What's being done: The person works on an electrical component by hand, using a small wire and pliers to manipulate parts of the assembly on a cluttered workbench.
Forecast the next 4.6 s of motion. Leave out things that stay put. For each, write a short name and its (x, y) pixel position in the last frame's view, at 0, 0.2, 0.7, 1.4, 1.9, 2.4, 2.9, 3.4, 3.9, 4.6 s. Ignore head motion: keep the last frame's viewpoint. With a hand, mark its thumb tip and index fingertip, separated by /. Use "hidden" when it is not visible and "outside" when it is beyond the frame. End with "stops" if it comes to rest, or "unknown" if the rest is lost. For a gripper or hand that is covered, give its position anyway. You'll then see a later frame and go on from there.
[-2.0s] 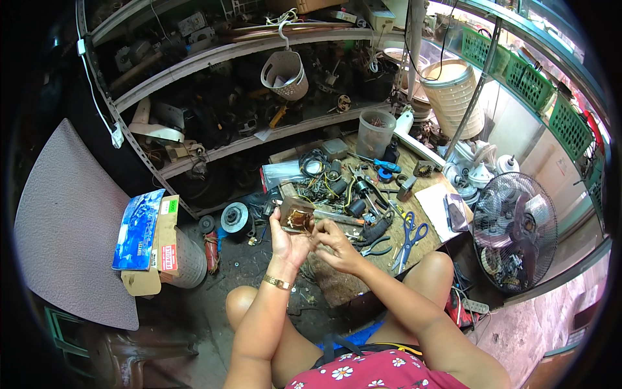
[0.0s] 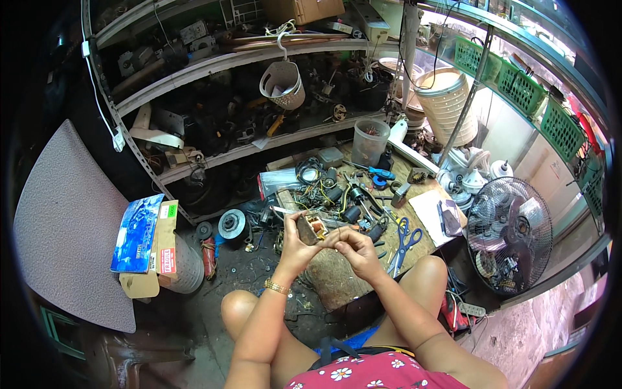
small transformer with copper coil: (311, 230) (318, 236) (323, 244) (324, 243) (323, 239) (316, 236) (299, 227) (304, 230) (292, 220) (303, 227)
left hand: (330, 241)/(304, 213) (332, 251)/(311, 219) (330, 261)/(318, 225) (335, 261)/(320, 224) (329, 256)/(317, 221) (305, 233)/(316, 217) (273, 217)/(306, 214) (285, 220)/(299, 217) (280, 219)/(285, 208) (283, 225)/(297, 215)
right hand: (336, 245)/(333, 250) (332, 227)/(329, 228) (329, 235)/(327, 226) (327, 198)/(331, 210) (325, 219)/(327, 211) (316, 216)/(317, 213) (317, 244)/(316, 235) (312, 249)/(318, 241) (302, 236)/(304, 235) (309, 244)/(317, 243)

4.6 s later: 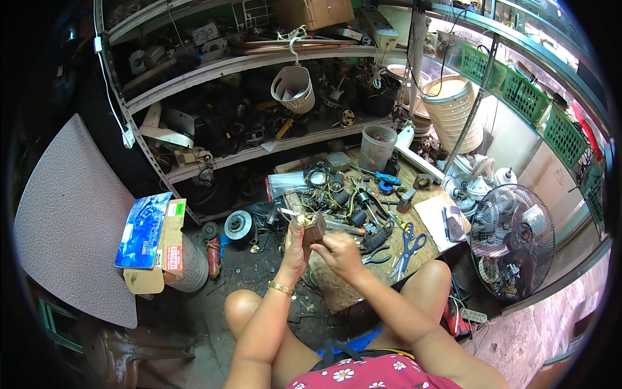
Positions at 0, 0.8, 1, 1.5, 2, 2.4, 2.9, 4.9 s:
small transformer with copper coil: (311, 228) (331, 241) (331, 237) (309, 229) (293, 224) (305, 223) (314, 229) (304, 226)
left hand: (292, 224)/(306, 216) (315, 231)/(334, 227) (309, 224)/(334, 225) (286, 217)/(313, 219) (269, 212)/(298, 214) (287, 226)/(300, 210) (331, 242)/(308, 212) (306, 225)/(293, 212)
right hand: (317, 245)/(324, 243) (338, 205)/(340, 206) (349, 202)/(356, 209) (323, 256)/(323, 248) (319, 275)/(320, 266) (308, 244)/(305, 244) (336, 219)/(333, 216) (366, 206)/(344, 202)

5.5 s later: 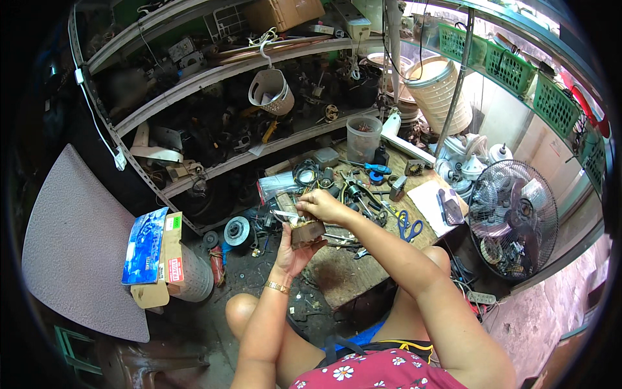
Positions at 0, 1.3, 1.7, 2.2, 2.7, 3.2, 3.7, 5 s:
small transformer with copper coil: (306, 231) (286, 227) (282, 225) (276, 221) (272, 219) (306, 236) (318, 238) (309, 229)
left hand: (279, 223)/(310, 219) (278, 222)/(288, 214) (278, 221)/(281, 215) (283, 217)/(265, 211) (275, 219)/(268, 211) (300, 234)/(306, 215) (313, 241)/(314, 221) (317, 234)/(298, 213)
right hand: (294, 207)/(297, 212) (299, 240)/(302, 232) (294, 244)/(296, 239) (306, 239)/(310, 237) (289, 237)/(287, 237) (315, 225)/(305, 215) (319, 220)/(318, 215) (305, 221)/(307, 219)

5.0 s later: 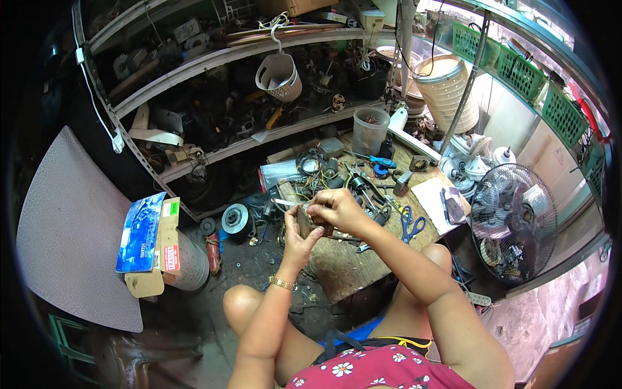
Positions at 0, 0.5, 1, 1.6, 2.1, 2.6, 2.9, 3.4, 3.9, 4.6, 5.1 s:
small transformer with copper coil: (313, 222) (305, 220) (263, 209) (280, 208) (264, 213) (341, 262) stops
thin copper wire strand: hidden hidden hidden hidden (433, 171) (437, 148) (393, 199) (341, 216) (343, 215) (346, 213) (297, 210)
left hand: (320, 227)/(300, 204) (300, 218)/(296, 203) (243, 207)/(267, 200) (253, 207)/(271, 200) (255, 211)/(260, 204) (347, 274)/(332, 250) (343, 271)/(329, 244) (313, 223)/(321, 218) (326, 230)/(336, 233) (328, 238)/(326, 249) (275, 198)/(287, 207)
right hand: (309, 213)/(310, 210) (303, 206)/(302, 198) (310, 274)/(311, 261) (303, 242)/(302, 237) (447, 169)/(447, 173) (446, 138)/(447, 165) (400, 189)/(404, 218) (365, 217)/(365, 243) (335, 243)/(338, 249) (377, 197)/(374, 193) (369, 229)/(350, 218)

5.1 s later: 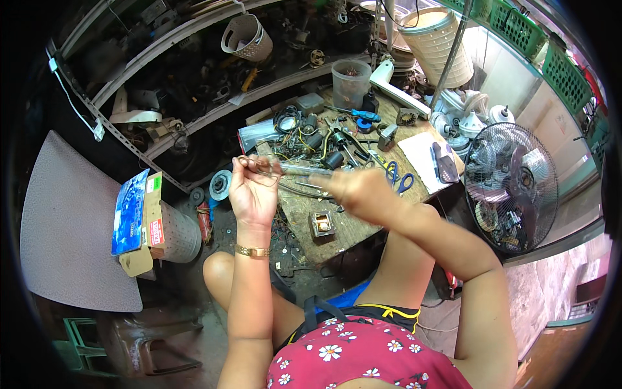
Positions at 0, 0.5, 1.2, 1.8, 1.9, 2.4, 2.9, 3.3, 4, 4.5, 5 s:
small transformer with copper coil: (322, 226) (322, 226) (322, 226) (322, 226) (322, 226) (322, 226) (322, 226) (321, 223) (321, 222) (318, 225) (312, 217)
thin copper wire strand: (260, 168) (271, 173) (298, 185) (303, 186) (305, 180) (312, 149) hidden hidden hidden hidden hidden
blue-handled scissors: (398, 179) (398, 179) (398, 179) (398, 179) (398, 179) (398, 179) (398, 179) (398, 179) (387, 188) (391, 192) (356, 206)
left hand: (237, 158)/(249, 167) (287, 179)/(286, 174) (275, 176)/(290, 177) (287, 178)/(303, 174) (285, 179)/(299, 179) (289, 167)/(295, 160) (310, 229)/(307, 205) (324, 233)/(322, 226) (317, 226)/(315, 224) (313, 229)/(313, 229) (311, 207)/(313, 205)
right hand: (340, 187)/(316, 175) (337, 235)/(325, 226) (309, 192)/(308, 186) (311, 200)/(313, 191) (308, 200)/(311, 193) (332, 143)/(329, 145) (342, 70)/(346, 63) (353, 196)/(350, 192) (397, 185)/(389, 182) (401, 186)/(397, 182) (376, 228)/(371, 203)

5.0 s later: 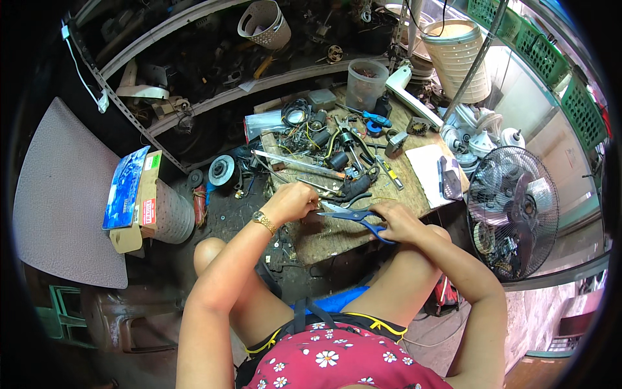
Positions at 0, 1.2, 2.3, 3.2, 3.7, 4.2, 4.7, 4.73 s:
small transformer with copper coil: (311, 216) (313, 225) (302, 202) (323, 228) stops
blue-handled scissors: (359, 217) (364, 200) (388, 201) (394, 197) stops
small dark-handled pliers: (356, 200) (356, 200) (356, 200) (356, 200) (347, 206) (343, 189) (326, 206) (325, 206)
left hand: (311, 205)/(313, 204) (281, 183)/(285, 165) (310, 226)/(283, 176) (316, 243)/(325, 212) (318, 247)/(313, 208) (321, 246)/(314, 213) stops
right hand: (374, 236)/(372, 210) (386, 210)/(376, 196) (414, 203)/(408, 193) (388, 166)/(384, 164) (365, 214)/(362, 205) (353, 206)/(342, 199) (345, 211)/(347, 209) (344, 211)/(346, 209)

